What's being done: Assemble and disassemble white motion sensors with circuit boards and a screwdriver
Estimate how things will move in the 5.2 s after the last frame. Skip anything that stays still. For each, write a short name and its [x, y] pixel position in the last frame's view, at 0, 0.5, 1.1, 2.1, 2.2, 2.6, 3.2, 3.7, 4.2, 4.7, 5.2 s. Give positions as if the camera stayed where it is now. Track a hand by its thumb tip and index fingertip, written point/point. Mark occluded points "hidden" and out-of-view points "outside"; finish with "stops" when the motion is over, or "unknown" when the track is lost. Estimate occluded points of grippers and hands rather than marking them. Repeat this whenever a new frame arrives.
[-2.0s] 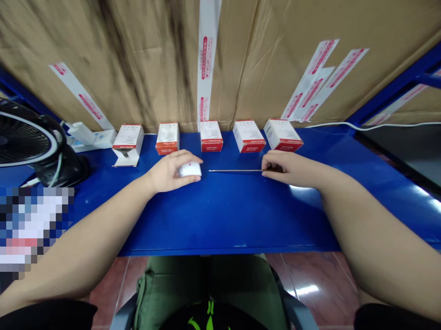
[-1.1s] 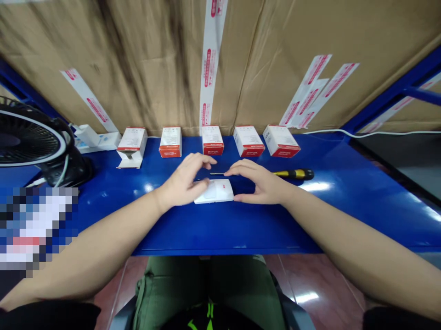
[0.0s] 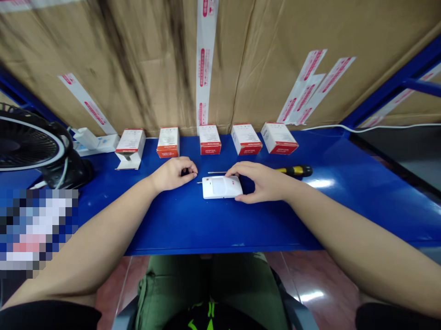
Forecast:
white sensor front cover: [222, 187] [222, 187] [215, 190] [196, 165] [186, 155] [178, 170] [173, 168] stops
white sensor back plate: [222, 195] [222, 196] [215, 198] [213, 193] stops
long black and yellow screwdriver: [276, 171] [276, 171] [276, 171] [276, 171] [276, 171] [276, 171] [276, 171] [270, 170] [370, 139] [275, 87] [213, 108]
left hand: [194, 174]/[195, 177] [193, 176]/[197, 174] [206, 202]/[217, 184] [192, 176]/[189, 162] [183, 169]/[178, 155] [175, 180]/[176, 164] [203, 203]/[212, 189] [203, 204]/[211, 184] [204, 205]/[211, 179] [206, 207]/[211, 187] [205, 207]/[203, 192]
right hand: [233, 199]/[225, 183] [233, 200]/[223, 180] [227, 200]/[218, 186] [224, 199]/[212, 166] [224, 200]/[213, 173] [224, 199]/[217, 186] [223, 201]/[218, 190] [286, 178]/[281, 166] [413, 97]/[339, 122] unknown

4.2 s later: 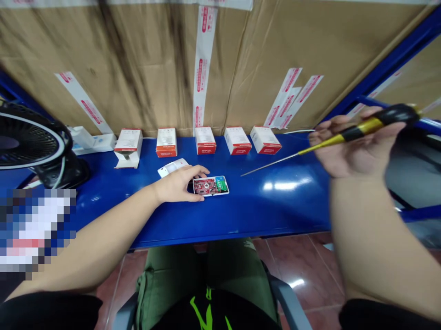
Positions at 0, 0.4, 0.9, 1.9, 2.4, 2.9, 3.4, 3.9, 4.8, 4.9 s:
long black and yellow screwdriver: [331, 141] [266, 102] [221, 115] [218, 116] [211, 120] [211, 121] [212, 120] [214, 124] [206, 121] [209, 121]
left hand: [203, 199]/[209, 176] [205, 201]/[209, 183] [205, 201]/[202, 188] stops
right hand: [355, 112]/[311, 128] outside/[281, 69] [202, 65]/[206, 90] [192, 90]/[203, 99] [196, 104]/[189, 103] [200, 75]/[190, 86] [203, 85]/[198, 94] [197, 91]/[196, 98] [193, 90]/[183, 94] [187, 102]/[188, 92]

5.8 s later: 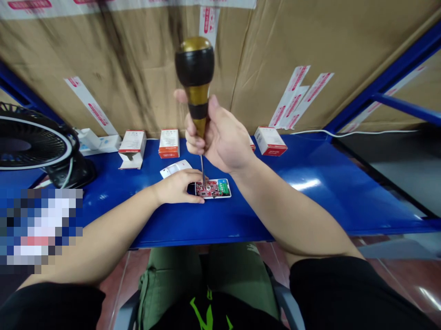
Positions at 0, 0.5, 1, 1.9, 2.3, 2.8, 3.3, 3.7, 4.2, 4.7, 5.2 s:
long black and yellow screwdriver: [200, 126] [201, 128] [231, 107] [230, 162] [235, 168] [226, 166] stops
left hand: [205, 203]/[205, 190] [205, 202]/[205, 190] [206, 189]/[204, 189] [196, 173]/[195, 173] [199, 171]/[200, 174] [206, 198]/[215, 185] [205, 200]/[212, 186] [206, 202]/[210, 189] [205, 202]/[212, 188] [205, 202]/[211, 190] [205, 200]/[211, 186]
right hand: [199, 77]/[178, 99] [199, 75]/[173, 106] [254, 35]/[211, 80] [218, 166]/[217, 164] [224, 172]/[222, 170] [225, 193]/[218, 182] [225, 197]/[218, 188] [226, 195]/[217, 192] [225, 198]/[224, 200] [225, 193]/[218, 196] [220, 192]/[218, 195]

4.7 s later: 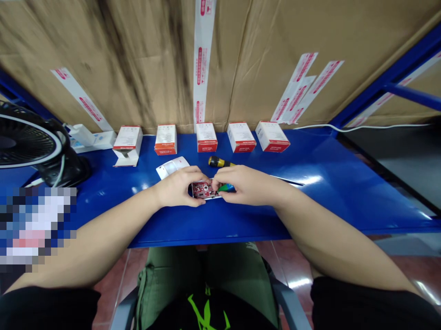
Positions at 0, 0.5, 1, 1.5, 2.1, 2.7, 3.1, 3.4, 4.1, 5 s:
white sensor back plate: [208, 195] [205, 193] [203, 181] [203, 182] [204, 174] [201, 179] [197, 174] [206, 184] [209, 197] [209, 198]
red circuit board with green battery: [207, 190] [205, 187] [202, 181] [202, 182] [203, 178] [208, 176] [218, 168] [226, 160] [221, 167] [211, 171]
left hand: [202, 201]/[208, 188] [203, 199]/[209, 184] [202, 189]/[208, 170] [202, 189]/[205, 174] [200, 185]/[205, 170] [204, 184]/[207, 167] [202, 184]/[201, 165] [201, 196]/[203, 178] [202, 193]/[199, 189] [196, 169]/[193, 171]
right hand: [222, 192]/[215, 195] [217, 191]/[216, 194] [210, 181]/[207, 183] [209, 181]/[208, 184] [211, 177]/[214, 177] [214, 176]/[221, 172] [222, 170]/[225, 163] [231, 162]/[231, 152] [223, 168]/[222, 163] [218, 174]/[213, 165]

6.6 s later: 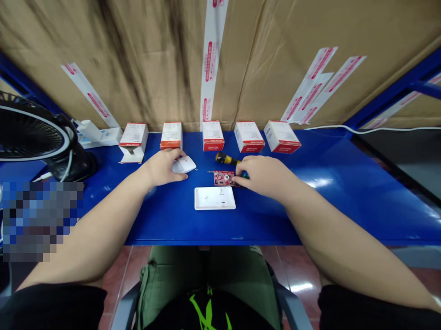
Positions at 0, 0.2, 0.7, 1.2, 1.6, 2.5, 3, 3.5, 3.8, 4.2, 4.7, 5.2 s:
white sensor front cover: [183, 165] [181, 161] [176, 152] [175, 151] [175, 150] [203, 190] [211, 193] [211, 194] [212, 193] [212, 194] [212, 196] [181, 149]
white sensor back plate: [214, 198] [214, 198] [214, 198] [214, 198] [214, 198] [216, 199] [212, 202] [211, 202] [212, 202] [212, 201] [211, 204] [183, 157]
red circuit board with green battery: [225, 178] [225, 178] [217, 174] stops
left hand: [183, 176]/[184, 160] [181, 169]/[181, 155] [180, 158]/[178, 149] [180, 157]/[179, 150] [181, 155]/[179, 148] [200, 202]/[210, 184] [207, 204]/[217, 187] [204, 206]/[216, 187] [207, 210]/[215, 186] [213, 209]/[215, 188] [207, 207]/[216, 190] [182, 162]/[178, 143]
right hand: [231, 177]/[237, 180] [226, 171]/[224, 173] [196, 169]/[194, 172] unknown

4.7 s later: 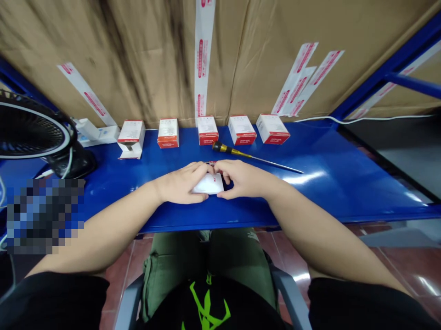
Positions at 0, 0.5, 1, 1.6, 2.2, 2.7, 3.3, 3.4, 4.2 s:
white sensor front cover: [207, 183] [178, 142] [133, 127] [126, 126] [126, 126] [126, 126] [126, 126] [126, 126] [141, 117]
white sensor back plate: [207, 191] [179, 148] [133, 131] [123, 131] [123, 131] [123, 131] [123, 131] [123, 131] [141, 121]
red circuit board with green battery: [213, 165] [213, 165] [218, 169] [194, 181] [167, 177] [151, 154] [150, 134] [152, 134] [150, 137]
left hand: [204, 195]/[212, 179] [179, 155]/[175, 137] [140, 132]/[124, 120] [152, 148]/[155, 142] [170, 188]/[175, 181] [149, 164]/[156, 160] [148, 143]/[153, 148] [149, 140]/[153, 146] [150, 133]/[137, 115]
right hand: [218, 196]/[216, 181] [241, 176]/[238, 164] [221, 182]/[214, 171] [202, 183]/[197, 185] [201, 182]/[195, 181] [206, 180]/[202, 180] [207, 182]/[205, 182] [208, 182]/[206, 182] [213, 171]/[210, 168]

